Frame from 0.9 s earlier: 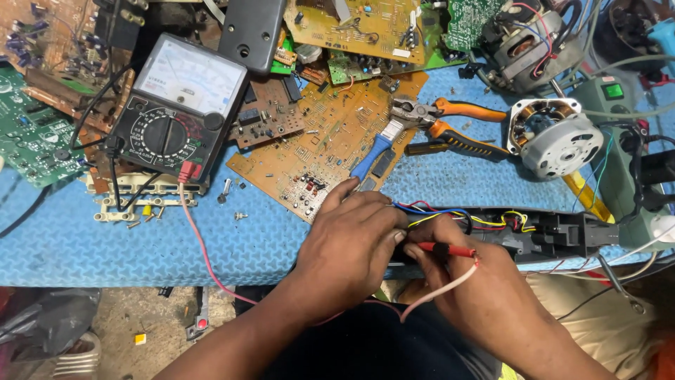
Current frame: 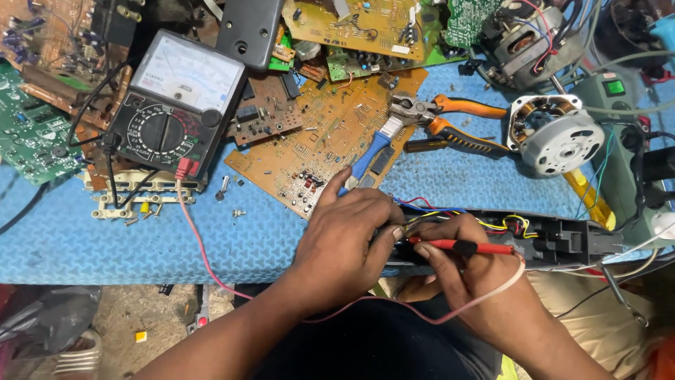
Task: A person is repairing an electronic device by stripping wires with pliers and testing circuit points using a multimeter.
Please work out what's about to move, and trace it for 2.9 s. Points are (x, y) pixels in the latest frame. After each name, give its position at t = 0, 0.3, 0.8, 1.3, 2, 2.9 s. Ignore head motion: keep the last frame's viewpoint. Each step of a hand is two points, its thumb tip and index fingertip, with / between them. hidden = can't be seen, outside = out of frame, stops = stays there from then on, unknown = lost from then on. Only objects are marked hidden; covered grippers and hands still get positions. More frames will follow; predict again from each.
red multimeter test probe: (468, 247) (468, 247) (446, 267) (439, 257) (441, 238) (467, 250)
right hand: (425, 252)/(429, 235) (426, 253)/(428, 235) (418, 261)/(412, 244) (412, 258)/(406, 245) (412, 249)/(413, 240) (425, 253)/(430, 241)

